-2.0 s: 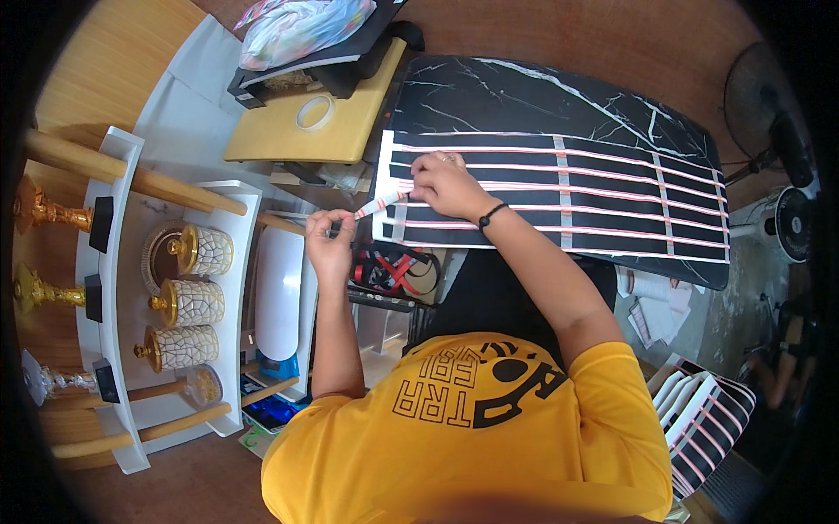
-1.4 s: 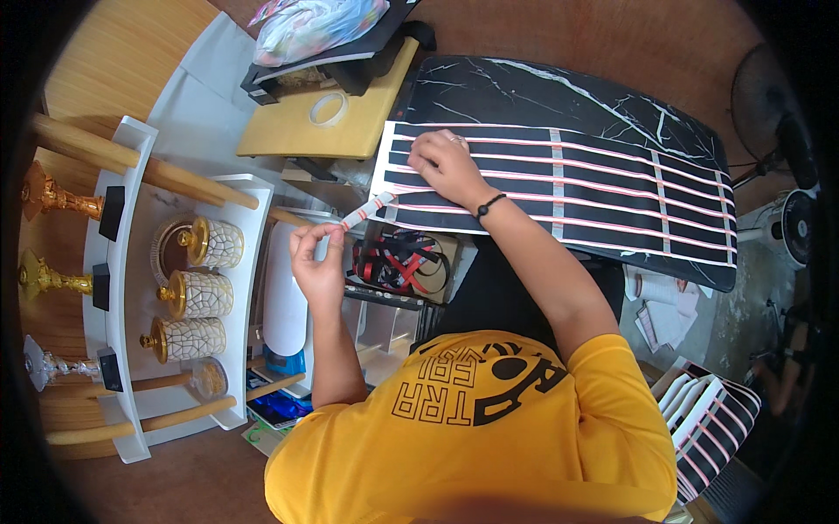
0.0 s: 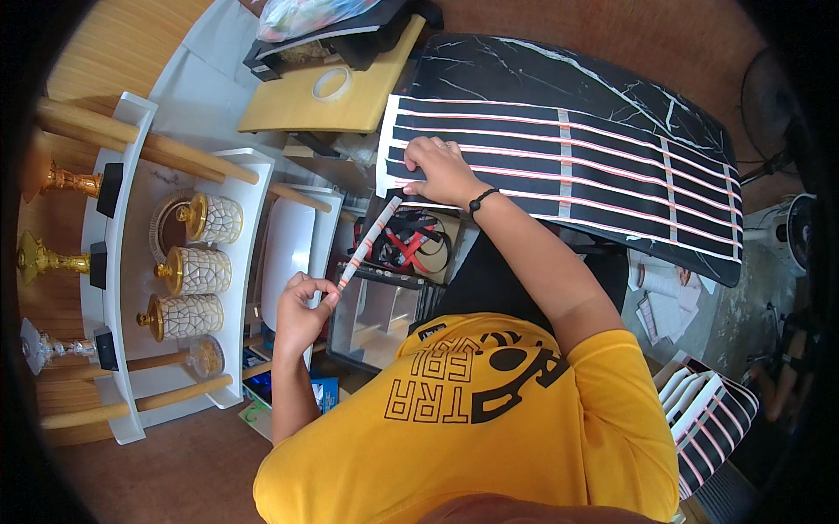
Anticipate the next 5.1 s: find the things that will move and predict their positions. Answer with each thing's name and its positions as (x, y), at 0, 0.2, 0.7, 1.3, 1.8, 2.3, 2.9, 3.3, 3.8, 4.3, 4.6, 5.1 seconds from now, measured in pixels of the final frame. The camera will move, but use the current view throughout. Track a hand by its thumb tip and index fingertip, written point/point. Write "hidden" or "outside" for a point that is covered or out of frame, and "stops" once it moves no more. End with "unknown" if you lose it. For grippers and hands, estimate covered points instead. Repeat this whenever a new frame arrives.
strip of tape with red marks: (368, 242) (374, 248) (386, 236) hidden hidden hidden hidden hidden hidden hidden hidden hidden
strip of tape with red marks: (566, 164) (566, 164) (566, 164) (566, 164) (566, 164) (572, 162) (571, 165) (574, 164) (569, 171) (577, 169) (590, 172) (588, 176)
left hand: (335, 299)/(334, 292) (345, 307)/(343, 306) (364, 290)/(368, 288) (418, 130)/(412, 113) (559, 108)/(551, 109) (555, 111)/(550, 111) (556, 111)/(551, 110) (543, 119)/(540, 108) (542, 78)/(545, 78) (552, 118)/(554, 113) (540, 155)/(539, 154) (531, 152)/(525, 152)
right hand: (407, 191)/(413, 169) (409, 189)/(414, 169) (405, 178)/(413, 169) (564, 123)/(571, 111) (559, 125)/(568, 115) (556, 124)/(568, 116) (558, 123)/(566, 119) (560, 127)/(570, 111) (553, 134)/(575, 87) (564, 129)/(575, 93) (565, 129)/(570, 99) (564, 119)/(563, 115)

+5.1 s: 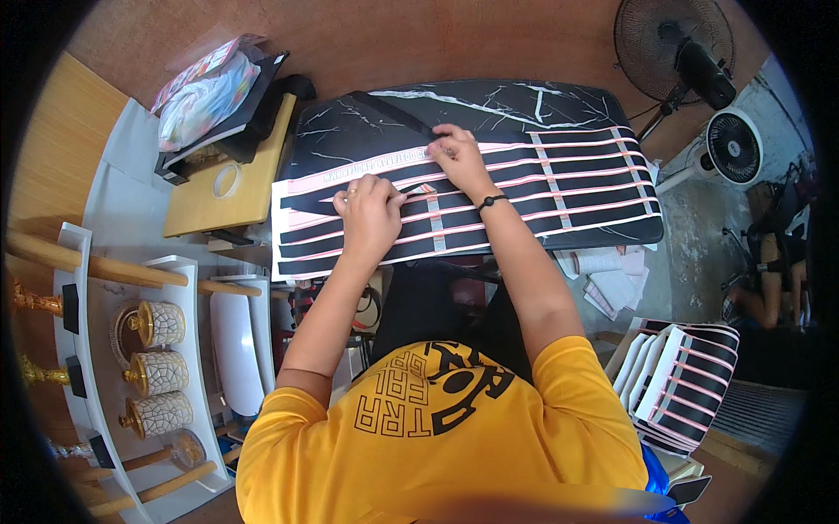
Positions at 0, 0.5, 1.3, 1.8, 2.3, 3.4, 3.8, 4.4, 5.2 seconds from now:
long pink printed paper sheet with black straps: (472, 196) (467, 192) (453, 194) (450, 191) (438, 191) (440, 193) (441, 191) (448, 195) (454, 194)
strip of tape with red marks: (433, 210) (397, 214) (328, 257) (303, 286) (281, 325) (372, 327) (365, 287) (365, 287) hidden
strip of tape with red marks: (552, 181) (552, 181) (552, 181) (552, 181) (552, 181) (552, 181) (552, 181) (552, 181) (481, 186)
left hand: (399, 198)/(393, 200) (380, 227)/(375, 229) (364, 274)/(358, 274) (352, 287)/(345, 288) (334, 306)/(327, 311) (356, 339)/(365, 336) (251, 285)/(246, 278) (345, 183)/(338, 160) (463, 135)/(465, 133)
right hand: (429, 154)/(428, 149) (417, 157)/(420, 157) (403, 186)/(408, 186) (408, 206)/(411, 203) (406, 224)/(400, 203) (406, 224)/(398, 204) (398, 232)/(388, 209) (473, 144)/(477, 133) (470, 148)/(476, 136)

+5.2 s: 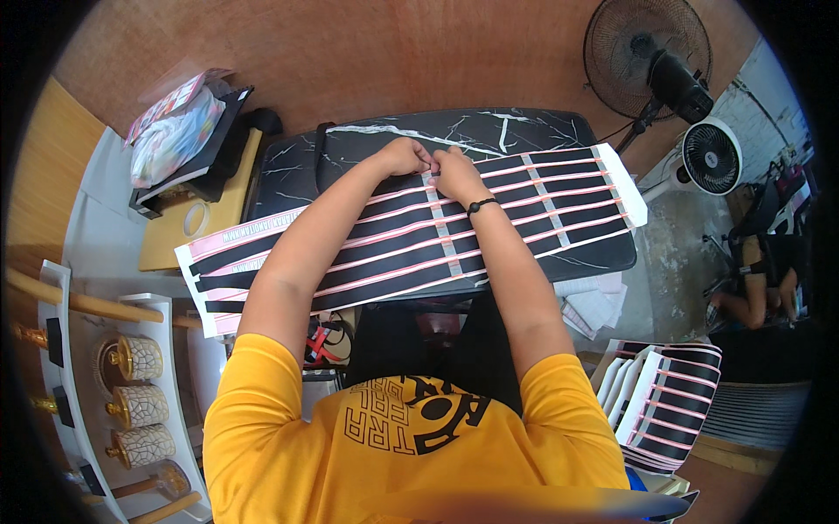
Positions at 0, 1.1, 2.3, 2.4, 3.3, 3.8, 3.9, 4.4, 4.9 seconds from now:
strip of tape with red marks: (440, 224) (442, 227) (441, 212) (440, 213) (452, 259) (444, 232) (445, 232) (445, 233) (435, 230)
left hand: (425, 169)/(427, 166) (426, 167)/(423, 167) (421, 154)/(422, 148) (418, 159)/(419, 152) (411, 147)/(410, 141) (424, 182)/(428, 177) (423, 179)/(423, 179) (415, 196)/(412, 196) (412, 193)/(409, 192)
right hand: (432, 182)/(438, 170) (434, 179)/(438, 171) (444, 185)/(446, 146) (444, 184)/(447, 147) (426, 218)/(426, 197) (448, 199)/(442, 185) (448, 198)/(442, 184) (437, 193)/(434, 186) (438, 189)/(441, 184)

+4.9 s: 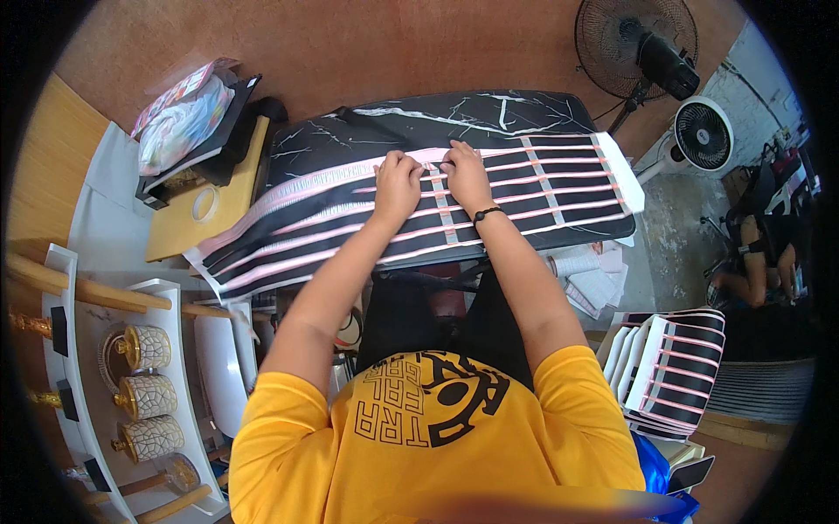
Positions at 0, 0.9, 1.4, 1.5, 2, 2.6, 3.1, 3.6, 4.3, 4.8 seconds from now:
long pink printed paper sheet with black straps: (422, 203) (419, 204) (419, 201) (422, 199) (418, 195) (418, 194) (418, 195) (406, 206) (395, 212) (393, 200)
strip of tape with red marks: (442, 206) (443, 207) (444, 202) (447, 211) (442, 221) (449, 251) (469, 280) (414, 267) stops
left hand: (419, 170)/(416, 169) (427, 221)/(420, 221) (421, 231)/(412, 234) (431, 249)/(423, 251) (422, 257)/(414, 260) (441, 298)/(433, 300) (472, 355)/(472, 349) (534, 380)/(536, 371) (251, 299)/(259, 296) (214, 273)/(214, 279)
right hand: (443, 166)/(446, 161) (450, 171)/(455, 169) (453, 186)/(456, 184) (456, 177)/(460, 176) (466, 197)/(467, 195) (469, 221)/(469, 211) (470, 209)/(472, 205) (472, 213)/(474, 204) (473, 213)/(475, 206) (430, 222)/(429, 216)

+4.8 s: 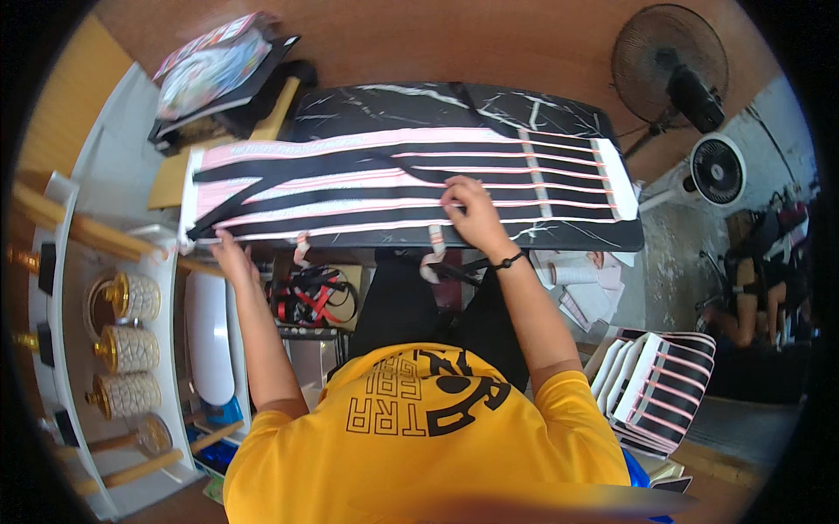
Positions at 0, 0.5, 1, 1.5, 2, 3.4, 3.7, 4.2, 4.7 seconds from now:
long pink printed paper sheet with black straps: (417, 178) (437, 176) (448, 181) (453, 183) (454, 183) (462, 184) (462, 177) stops
left hand: (218, 227)/(217, 234) (441, 161)/(433, 122) (506, 148)/(505, 129) (513, 132)/(508, 132) (517, 134)/(507, 133) (504, 136)/(507, 127) (514, 124)/(523, 116) (525, 140)/(505, 135) (521, 141)/(506, 142)
right hand: (451, 206)/(451, 200) (537, 130)/(536, 127) (524, 140)/(527, 136) (522, 141)/(524, 136) (522, 140)/(526, 135) (523, 146)/(531, 127) (523, 151)/(533, 113) (524, 142)/(530, 133) (528, 135)/(534, 131)

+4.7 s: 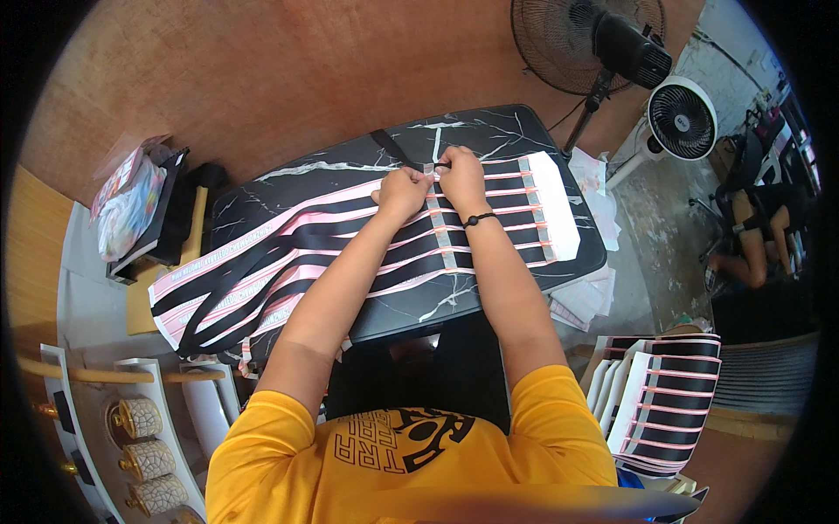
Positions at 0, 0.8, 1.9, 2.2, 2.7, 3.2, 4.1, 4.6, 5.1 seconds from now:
long pink printed paper sheet with black straps: (378, 236) (374, 237) (377, 238) (372, 240) (370, 237) (372, 233) (371, 236) (354, 239) (338, 235)
strip of tape with red marks: (439, 223) (440, 229) (454, 242) (444, 235) (455, 271) (468, 305) (505, 429) (429, 360) (300, 468)
left hand: (434, 180)/(420, 184) (427, 184)/(422, 185) (442, 248)/(437, 244) (427, 257)/(422, 255) (437, 298)/(431, 296) (452, 341)/(450, 337) (475, 422)/(485, 422) (388, 385)/(393, 366) (277, 475)/(286, 482)
right hand: (440, 169)/(445, 163) (439, 188)/(439, 180) (452, 194)/(458, 192) (460, 202)/(460, 197) (462, 211)/(460, 200) (471, 219)/(475, 215) (481, 247)/(488, 238) (487, 244)/(491, 233) (507, 222)/(507, 209)

